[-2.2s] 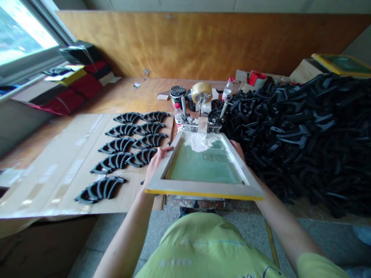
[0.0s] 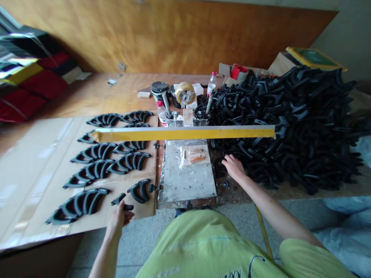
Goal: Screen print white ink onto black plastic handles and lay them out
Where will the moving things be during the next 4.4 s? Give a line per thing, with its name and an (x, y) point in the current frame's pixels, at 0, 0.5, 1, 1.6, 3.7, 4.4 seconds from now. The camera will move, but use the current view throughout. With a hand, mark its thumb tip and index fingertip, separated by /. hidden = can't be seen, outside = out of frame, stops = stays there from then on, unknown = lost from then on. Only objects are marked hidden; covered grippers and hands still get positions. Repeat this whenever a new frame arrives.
screen printing frame with green mesh: (184, 133) (184, 133) (190, 170) (190, 169) (201, 127) (194, 164)
small ink-covered squeegee: (188, 117) (188, 117) (188, 117) (182, 160) (188, 125) (188, 125)
black plastic handle: (122, 202) (116, 210) stops
black plastic handle: (224, 158) (198, 155) hidden hidden hidden (119, 203)
left hand: (128, 197)/(134, 209) (137, 156)/(143, 157) (146, 161)/(157, 159) (164, 174)/(164, 169) unknown
right hand: (226, 163)/(221, 164) (201, 159)/(198, 156) unknown

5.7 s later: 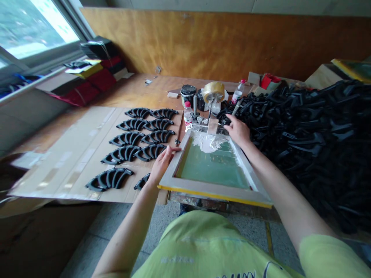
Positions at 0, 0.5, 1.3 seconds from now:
screen printing frame with green mesh: (211, 164) (240, 124) (240, 124)
black plastic handle: hidden (203, 158) (132, 183)
left hand: (171, 147)/(181, 150) (188, 161)/(194, 165) (135, 182)/(138, 189)
right hand: (227, 127)/(228, 117) (206, 164)/(204, 162) (152, 182)/(158, 177)

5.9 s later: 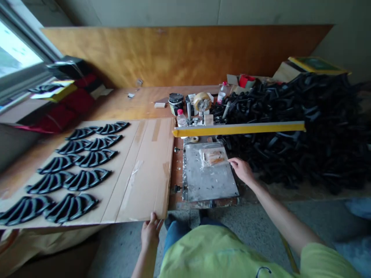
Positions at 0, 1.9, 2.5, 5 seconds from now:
screen printing frame with green mesh: (239, 129) (222, 161) (212, 169) (220, 161)
small ink-covered squeegee: (209, 120) (209, 120) (210, 156) (208, 128)
large flat cardboard sheet: (99, 170) (118, 167) stops
left hand: (155, 214)/(153, 218) (184, 152)/(189, 153) (191, 170)/(187, 166) (180, 153)/(186, 153)
right hand: (232, 163)/(227, 162) (235, 142)/(232, 141) (215, 155)/(213, 156) (234, 144)/(230, 142)

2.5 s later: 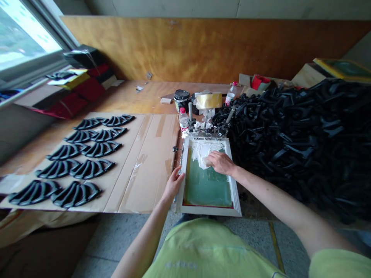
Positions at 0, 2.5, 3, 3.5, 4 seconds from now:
screen printing frame with green mesh: (208, 175) (214, 171) (208, 175) (209, 176) (216, 158)
small ink-covered squeegee: (206, 161) (209, 131) (207, 151) (207, 165) (213, 133)
left hand: (184, 174)/(182, 168) (171, 157)/(180, 157) (184, 175)/(182, 169) (184, 175)/(182, 169) (167, 147)/(178, 146)
right hand: (212, 161)/(210, 161) (235, 152)/(231, 149) (208, 154)/(207, 154) (211, 163)/(208, 165) (235, 137)/(233, 134)

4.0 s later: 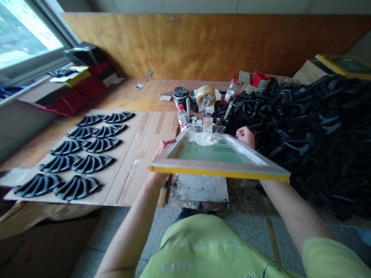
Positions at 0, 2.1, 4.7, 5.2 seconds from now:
screen printing frame with green mesh: (212, 153) (206, 171) (215, 134) (209, 165)
left hand: (163, 141)/(174, 140) (175, 162)/(179, 160) unknown
right hand: (232, 133)/(231, 131) (235, 144)/(230, 138) (229, 157)/(226, 153) unknown

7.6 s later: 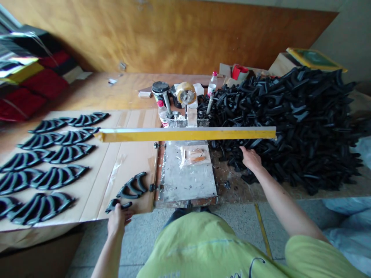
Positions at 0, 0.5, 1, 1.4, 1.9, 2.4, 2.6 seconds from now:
screen printing frame with green mesh: (187, 134) (187, 134) (196, 160) (193, 167) (194, 168) (196, 166) (210, 140)
small ink-covered squeegee: (192, 117) (192, 117) (192, 117) (185, 139) (183, 154) (184, 122) (184, 122)
black plastic handle: (118, 205) (106, 203) stops
black plastic handle: (243, 149) (195, 155) hidden hidden hidden hidden (190, 158)
left hand: (121, 204)/(128, 207) (133, 157)/(139, 163) (145, 150)/(158, 150) (167, 171)/(163, 164) (166, 171)/(165, 166) (149, 156)/(158, 155) (142, 135)/(153, 134)
right hand: (249, 157)/(242, 148) (202, 156)/(197, 154) (219, 140)/(215, 138) (192, 141)/(190, 141) (193, 154)/(191, 156) (202, 121)/(202, 113) (213, 133)/(212, 131)

